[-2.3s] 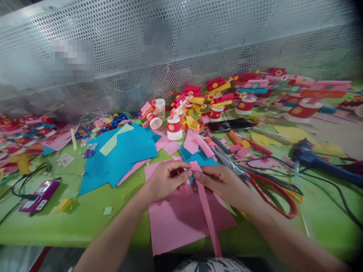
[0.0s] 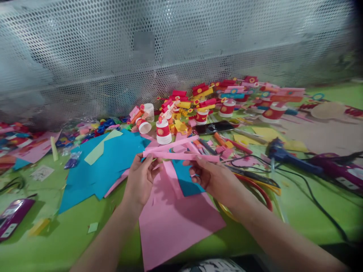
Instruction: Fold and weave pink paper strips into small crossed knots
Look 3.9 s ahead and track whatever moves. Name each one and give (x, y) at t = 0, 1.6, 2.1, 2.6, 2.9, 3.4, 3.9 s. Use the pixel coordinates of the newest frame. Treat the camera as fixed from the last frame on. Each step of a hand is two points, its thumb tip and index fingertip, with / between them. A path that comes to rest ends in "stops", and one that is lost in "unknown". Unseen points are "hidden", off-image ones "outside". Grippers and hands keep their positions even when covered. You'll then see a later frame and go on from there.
pink paper strip: (181, 156) (178, 157) (182, 166) (190, 176) (197, 186) (167, 155) (152, 154)
pink paper strip: (172, 146) (199, 128) (193, 152) (180, 171) (184, 173) stops
left hand: (156, 153)/(149, 155) (146, 150)/(146, 153) (151, 150)/(150, 157) (148, 167)/(146, 171) (170, 175)/(174, 180) (172, 161)/(170, 166) (182, 171)/(179, 172)
right hand: (195, 157)/(192, 160) (206, 157)/(203, 155) (210, 158)/(214, 158) unknown

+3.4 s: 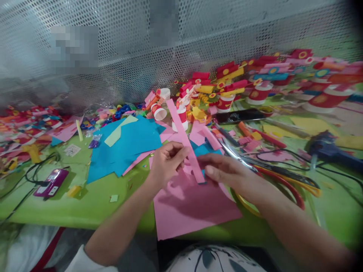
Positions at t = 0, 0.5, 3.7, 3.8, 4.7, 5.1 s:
pink paper strip: (185, 141) (170, 139) (151, 128) stops
scissors with red and yellow handles: (250, 170) (250, 170) (225, 177) stops
left hand: (191, 147)/(188, 152) (201, 158)/(197, 159) (180, 147)/(181, 149) stops
right hand: (203, 167)/(196, 162) (201, 164)/(204, 170) (230, 188)/(218, 185) unknown

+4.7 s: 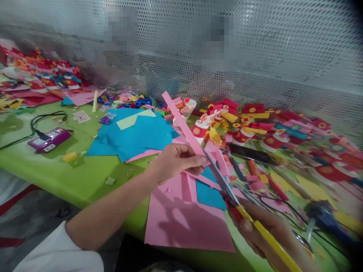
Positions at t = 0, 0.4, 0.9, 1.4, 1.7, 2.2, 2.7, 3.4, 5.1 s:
pink paper strip: (184, 128) (184, 127) (184, 128) (182, 128) (182, 130) (184, 130) (185, 131) (183, 130) (186, 137)
scissors with red and yellow handles: (237, 206) (234, 205) (233, 208) (232, 205) (231, 205) (232, 208) (232, 208) (228, 206) hidden
left hand: (210, 159)/(205, 162) (210, 159)/(205, 163) (201, 147)/(198, 151) (203, 153)/(198, 155) (203, 154)/(200, 156) (202, 154)/(199, 156) (204, 154)/(199, 157) (203, 155)/(199, 157) (205, 159)/(200, 160)
right hand: (233, 216)/(221, 205) (229, 215)/(222, 201) (227, 219)/(224, 197) (227, 214)/(227, 190) (226, 214)/(226, 189) (225, 215)/(226, 191) (227, 217)/(224, 198) (221, 210)/(222, 188) unknown

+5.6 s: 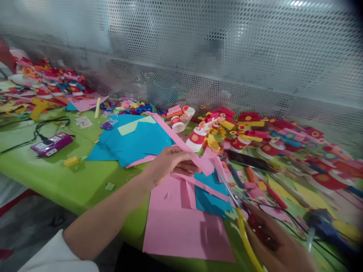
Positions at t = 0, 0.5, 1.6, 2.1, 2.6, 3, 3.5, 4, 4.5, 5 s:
pink paper strip: (180, 143) (183, 142) (183, 139) (185, 141) (198, 157) (187, 148) (173, 136) (187, 148) (184, 155) (183, 156)
pink paper strip: (202, 186) (202, 186) (202, 186) (197, 183) (219, 164) (205, 165) (206, 170) (208, 143) (213, 152) (212, 156)
scissors with red and yellow handles: hidden (262, 213) (276, 216) stops
left hand: (198, 153)/(197, 160) (201, 156)/(200, 166) (200, 160)/(194, 160) (208, 162)/(196, 163) (220, 176)/(208, 177) (210, 168)/(207, 169) (200, 155)/(195, 157) (207, 165)/(205, 166) (211, 169)/(203, 174) (211, 169)/(203, 172)

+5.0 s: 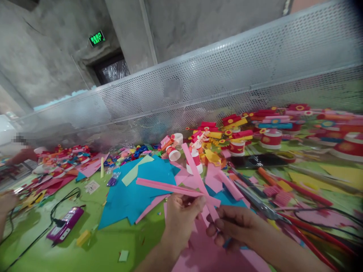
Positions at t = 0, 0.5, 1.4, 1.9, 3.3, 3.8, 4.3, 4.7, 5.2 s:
pink paper strip: (177, 190) (174, 187) (170, 189) (173, 192) (174, 185) (179, 191) (178, 191) stops
pink paper strip: (200, 181) (198, 184) (194, 181) (203, 171) (224, 173) (222, 175) (216, 177) (215, 172) (216, 172)
left hand: (206, 194)/(203, 201) (203, 193)/(197, 195) (202, 194)/(199, 195) (208, 199)/(204, 201) (215, 203)/(214, 205) (214, 206)/(217, 214) (213, 207)/(217, 214) (214, 205)/(217, 208) (211, 202)/(216, 208)
right hand: (210, 220)/(216, 230) (212, 217)/(216, 232) (209, 213)/(212, 212) (214, 209)/(215, 204) (217, 204)/(219, 205) (217, 207)/(221, 207) (216, 207)/(219, 208) (217, 206)/(217, 205) (218, 205)/(220, 200)

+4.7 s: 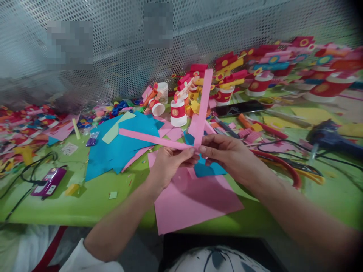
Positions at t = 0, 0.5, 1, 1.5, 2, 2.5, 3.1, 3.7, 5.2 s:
pink paper strip: (203, 110) (204, 111) (203, 110) (203, 110) (204, 108) (201, 109) (246, 95) (265, 176) (193, 186)

